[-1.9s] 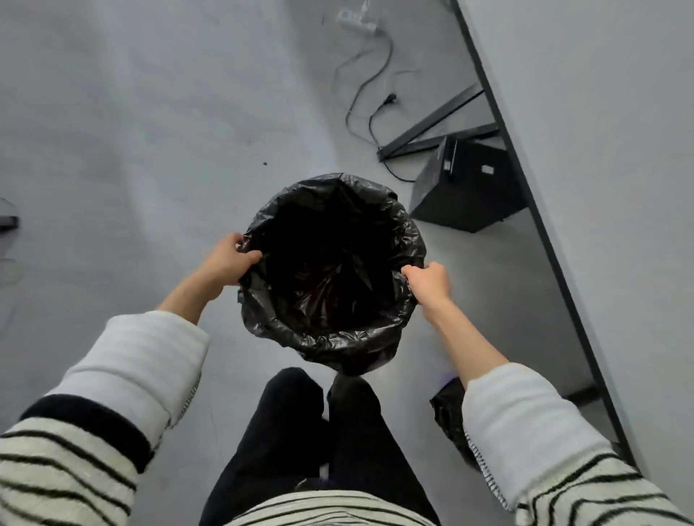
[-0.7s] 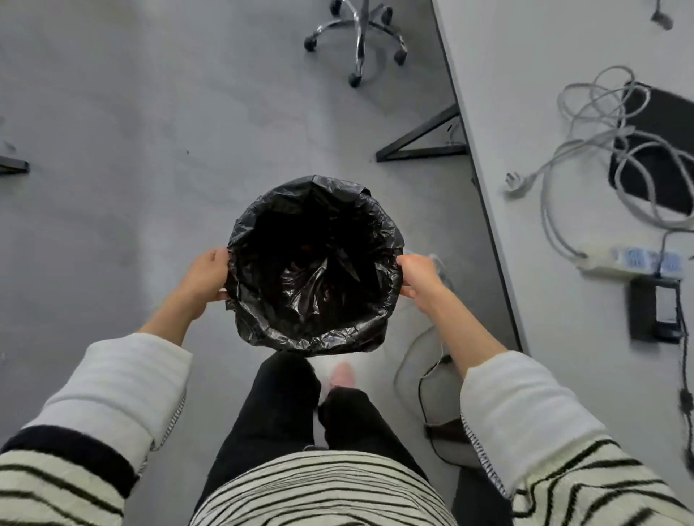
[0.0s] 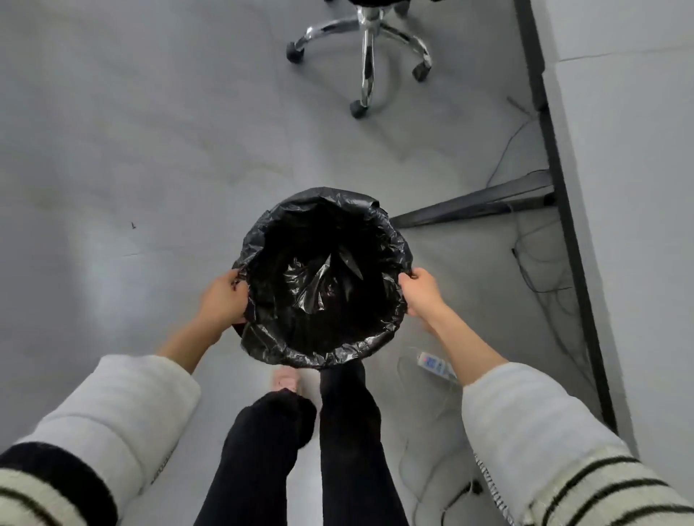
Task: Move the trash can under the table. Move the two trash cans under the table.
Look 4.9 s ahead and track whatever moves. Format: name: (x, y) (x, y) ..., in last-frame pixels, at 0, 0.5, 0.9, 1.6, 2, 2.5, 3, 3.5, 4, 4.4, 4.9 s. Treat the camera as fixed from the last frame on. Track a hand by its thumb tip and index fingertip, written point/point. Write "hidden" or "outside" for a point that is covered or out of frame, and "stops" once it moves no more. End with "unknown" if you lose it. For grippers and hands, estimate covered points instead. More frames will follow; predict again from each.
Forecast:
trash can with black liner: (323, 278) (356, 237) (376, 224) (368, 214) stops
left hand: (242, 281)/(254, 278) (314, 228)/(306, 218) (338, 213)/(325, 196) (342, 238)/(347, 239) outside outside outside outside outside outside outside
right hand: (401, 276)/(396, 278) (400, 230)/(397, 228) (414, 228)/(419, 226) (405, 323)/(408, 317) outside outside outside outside outside outside outside

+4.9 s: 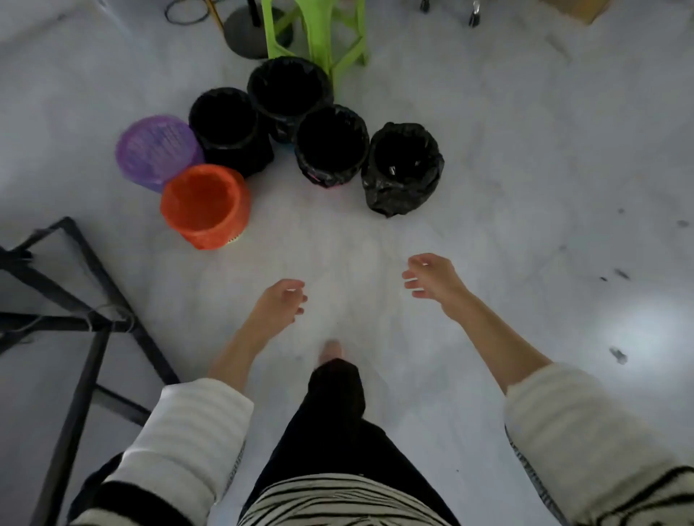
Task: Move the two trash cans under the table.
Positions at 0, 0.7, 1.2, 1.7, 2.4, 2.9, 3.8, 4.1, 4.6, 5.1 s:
trash can draped in black bag: (402, 167) (402, 167) (403, 163) (405, 161) (327, 228) (268, 457) outside outside outside hidden
pink trash can with black liner: (331, 145) (331, 145) (322, 144) (319, 179) (294, 366) outside outside hidden hidden hidden
left hand: (298, 292)/(305, 287) (353, 161)/(345, 167) (342, 174)/(344, 171) (328, 198)/(327, 206) (341, 402)/(344, 407) outside outside unknown
right hand: (409, 261)/(405, 260) (424, 158)/(424, 167) (413, 178)/(414, 183) (420, 167)/(420, 172) (370, 223)/(373, 219) (298, 478)/(295, 455) outside outside unknown

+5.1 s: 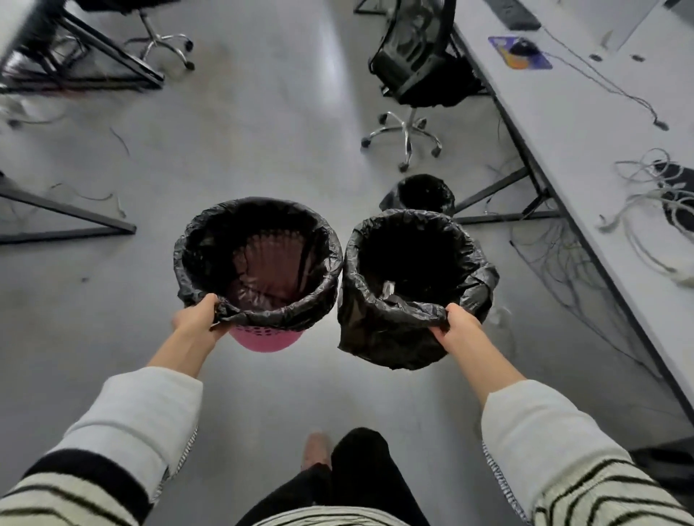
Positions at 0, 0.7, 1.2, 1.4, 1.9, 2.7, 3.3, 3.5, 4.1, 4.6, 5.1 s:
trash can draped in black bag: (416, 287) (352, 115) (333, 44) (335, 32) outside outside outside outside (351, 6) stops
pink trash can with black liner: (258, 268) (233, 58) outside outside outside outside outside outside outside outside outside
left hand: (220, 302)/(219, 304) (210, 72)/(204, 76) outside outside outside outside outside outside outside outside outside
right hand: (439, 310)/(445, 312) (351, 76)/(358, 86) (329, 1)/(331, 7) outside outside outside outside outside outside outside outside

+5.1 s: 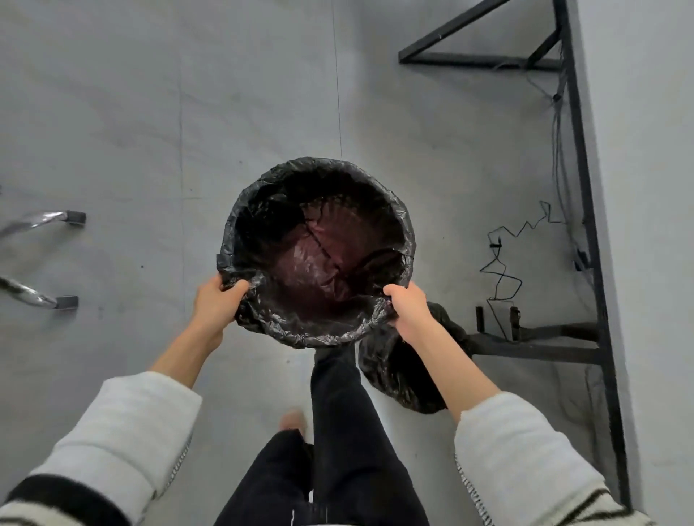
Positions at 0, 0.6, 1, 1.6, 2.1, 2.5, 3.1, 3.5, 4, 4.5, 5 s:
pink trash can with black liner: (319, 252) outside outside outside outside outside outside outside outside outside hidden
left hand: (245, 286)/(249, 280) (235, 1)/outside outside outside outside outside outside outside outside outside outside
right hand: (386, 296)/(385, 289) (380, 23)/(375, 11) outside outside outside outside outside outside outside outside outside

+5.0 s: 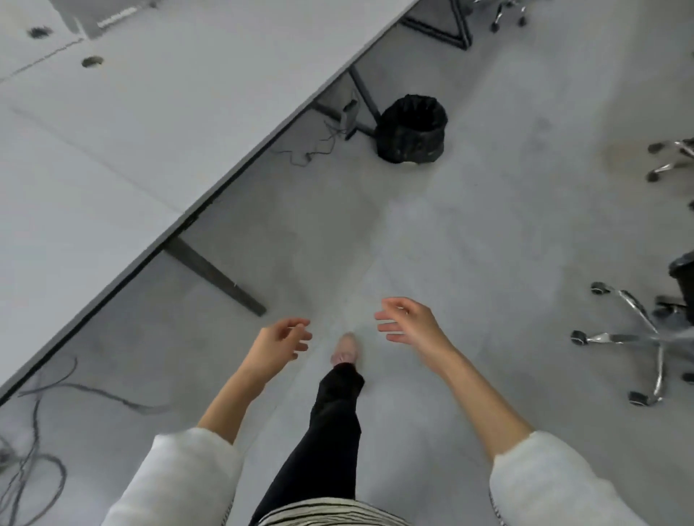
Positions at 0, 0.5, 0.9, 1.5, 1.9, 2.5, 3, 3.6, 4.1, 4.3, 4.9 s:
left hand: (300, 323)/(310, 322) (448, 109)/(454, 113) (524, 21)/(524, 29) outside outside outside outside outside outside outside outside
right hand: (383, 303)/(378, 306) (509, 117)/(505, 120) (575, 38)/(566, 46) outside outside outside outside outside outside outside outside

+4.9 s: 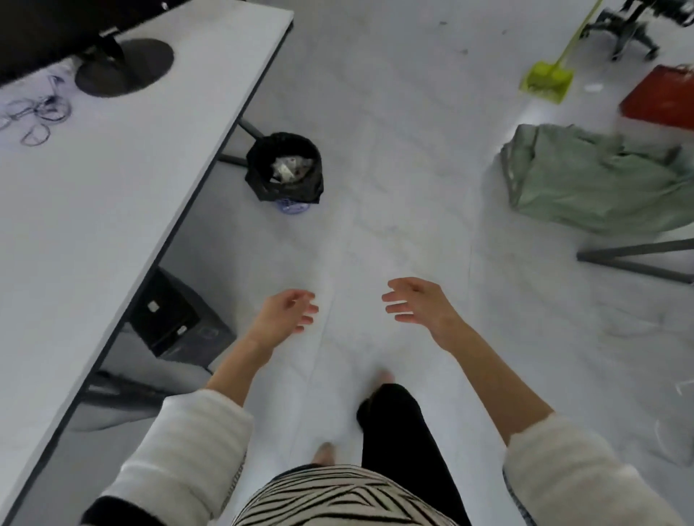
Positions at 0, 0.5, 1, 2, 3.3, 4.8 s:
trash can with orange liner: hidden (210, 45) (210, 45) (210, 45) (211, 59) (47, 53)
pink basket with purple-blue liner: hidden (163, 31) (163, 31) (163, 31) (149, 26) outside
left hand: (307, 296)/(315, 297) (352, 79)/(358, 84) outside outside (186, 56)/(186, 62) (56, 25)/(61, 37)
right hand: (393, 285)/(385, 286) (412, 56)/(408, 63) outside outside (178, 38)/(182, 43) outside

